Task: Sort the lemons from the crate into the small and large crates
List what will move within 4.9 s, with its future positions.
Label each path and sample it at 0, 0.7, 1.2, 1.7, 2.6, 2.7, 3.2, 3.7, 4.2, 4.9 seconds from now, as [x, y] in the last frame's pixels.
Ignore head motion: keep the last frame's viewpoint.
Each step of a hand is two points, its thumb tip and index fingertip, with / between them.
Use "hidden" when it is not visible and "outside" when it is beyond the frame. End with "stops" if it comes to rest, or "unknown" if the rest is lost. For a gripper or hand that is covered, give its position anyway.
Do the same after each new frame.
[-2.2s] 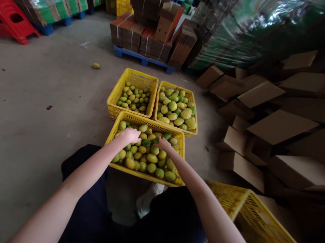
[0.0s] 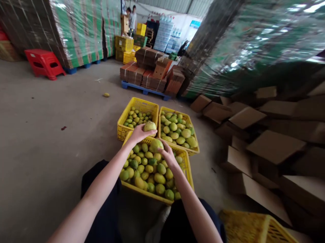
round green lemon: [150, 128] [162, 140] [162, 141] [160, 140] [166, 139] [166, 138] [162, 133] [163, 135] [162, 136] [165, 141]
oblong pale yellow-green lemon: [156, 146] [180, 147] [176, 147] [174, 144] [182, 144] [182, 144] [178, 140] [177, 139] [177, 140] [180, 143]
left hand: [157, 131]/[152, 129] [167, 133]/[163, 138] [167, 134]/[163, 140] [166, 135]/[162, 137] [170, 147]/[164, 131] [169, 145]/[164, 131] [161, 133]/[159, 128] [164, 138]/[161, 130] [162, 136]/[161, 131] [171, 150]/[167, 136]
right hand: [156, 148]/[154, 143] [188, 144]/[177, 141] [183, 142]/[174, 143] [167, 148]/[171, 138] [176, 145]/[183, 140] [177, 147]/[183, 140] [180, 144]/[181, 136] [182, 142]/[178, 136] [184, 142]/[180, 135] [174, 145]/[179, 137]

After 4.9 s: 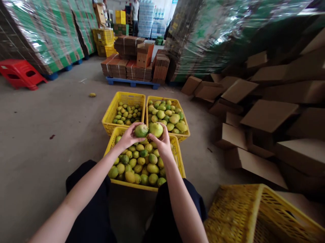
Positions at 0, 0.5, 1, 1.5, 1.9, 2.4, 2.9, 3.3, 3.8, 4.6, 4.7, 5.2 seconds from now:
round green lemon: [141, 131] [134, 132] [133, 136] [133, 137] [134, 138] [144, 142] [147, 143] [149, 145] [144, 153] [139, 129] [139, 131] [139, 134]
oblong pale yellow-green lemon: [156, 130] [154, 134] [154, 138] [152, 140] [151, 140] [160, 146] [162, 148] [164, 149] [163, 154] [156, 126] [156, 129] [155, 142]
left hand: [146, 139]/[144, 126] [135, 125]/[139, 125] [131, 127]/[133, 124] [133, 128]/[132, 128] [133, 131]/[134, 129] [142, 135]/[143, 132] [145, 138]/[147, 134] [148, 139]/[148, 135] [143, 146]/[143, 141] [135, 122]/[136, 120] [134, 124]/[135, 121] [135, 125]/[133, 124]
right hand: [149, 133]/[156, 124] [155, 128]/[151, 126] [158, 130]/[154, 128] [154, 130]/[150, 130] [152, 131]/[149, 131] [162, 135]/[159, 136] [167, 138]/[163, 138] [168, 139]/[165, 140] [167, 143]/[164, 144] [164, 119]/[159, 117] [162, 121]/[157, 119] [161, 129]/[160, 132]

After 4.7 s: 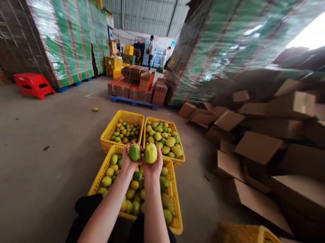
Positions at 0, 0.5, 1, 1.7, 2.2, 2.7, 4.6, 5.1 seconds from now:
round green lemon: [135, 153] [134, 156] [138, 159] [142, 157] [138, 157] [115, 145] hidden hidden
oblong pale yellow-green lemon: [150, 153] [149, 166] [152, 164] [157, 160] [155, 161] [128, 178] hidden hidden
left hand: [131, 145]/[132, 143] [132, 147]/[130, 146] [133, 153]/[134, 148] [138, 149]/[141, 141] [136, 152]/[138, 142] [111, 143]/[113, 134] unknown
right hand: [156, 146]/[152, 144] [155, 153]/[154, 156] [156, 159]/[155, 156] [165, 159]/[161, 152] [160, 158]/[157, 152] [133, 158]/[136, 162] [188, 166]/[189, 167] [179, 162]/[181, 162]

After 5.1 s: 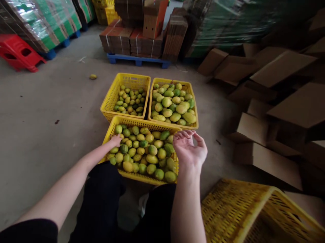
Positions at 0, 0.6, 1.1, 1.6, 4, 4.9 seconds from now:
green and yellow ridged lemon: hidden [129, 130] [175, 134] [189, 135] [202, 151] [164, 153]
left hand: [121, 147]/[122, 142] [129, 132]/[134, 125] [138, 128]/[138, 129] [152, 148]/[153, 144] unknown
right hand: [193, 134]/[195, 134] [173, 128]/[173, 126] [183, 124]/[175, 122] [196, 128]/[188, 123] [229, 149]/[194, 138] [176, 142]/[159, 144]

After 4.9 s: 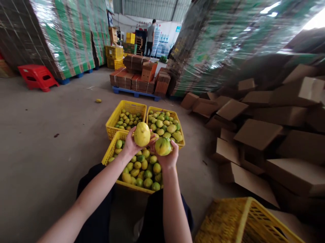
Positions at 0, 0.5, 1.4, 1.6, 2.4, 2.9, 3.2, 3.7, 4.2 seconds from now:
green and yellow ridged lemon: [163, 146] [165, 146] [152, 138] [153, 136] [136, 131] [133, 137] [135, 138] [139, 137] [146, 135]
large yellow lemon: [142, 134] [141, 136] [134, 134] [134, 134] [140, 140] [148, 140] [148, 142] [153, 142] [162, 141]
left hand: [136, 126]/[146, 126] [136, 125]/[147, 126] [130, 124]/[139, 122] [130, 125]/[139, 123] [133, 127]/[138, 125] [130, 126]/[134, 129] [133, 128]/[136, 131] [133, 123]/[139, 129] [145, 127]/[143, 127]
right hand: [171, 138]/[159, 141] [172, 136]/[158, 141] [152, 139]/[154, 132] [152, 137]/[157, 131] [131, 143]/[146, 130] [141, 140]/[150, 131] [141, 141]/[149, 133] [145, 142]/[152, 133] [160, 136]/[166, 133]

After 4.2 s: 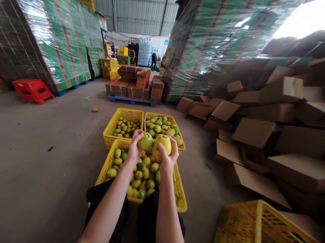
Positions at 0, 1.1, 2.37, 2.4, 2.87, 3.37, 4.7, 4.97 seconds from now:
green and yellow ridged lemon: [145, 141] [134, 140] [141, 136] [141, 136] [147, 138] [141, 137] [134, 136] [135, 134]
large yellow lemon: [162, 146] [151, 148] [153, 145] [155, 144] [163, 142] [156, 140] [150, 147] [154, 141]
left hand: [143, 134]/[141, 133] [129, 134]/[136, 133] [140, 133]/[141, 132] [143, 133]/[140, 130] [149, 147]/[144, 131] [147, 137]/[141, 130] [127, 130]/[138, 132] [139, 136]/[134, 129]
right hand: [159, 142]/[165, 138] [156, 142]/[151, 142] [157, 138]/[157, 139] [157, 138]/[159, 138] [154, 145]/[167, 134] [157, 144]/[161, 136] [157, 139]/[145, 142] [153, 139]/[159, 135]

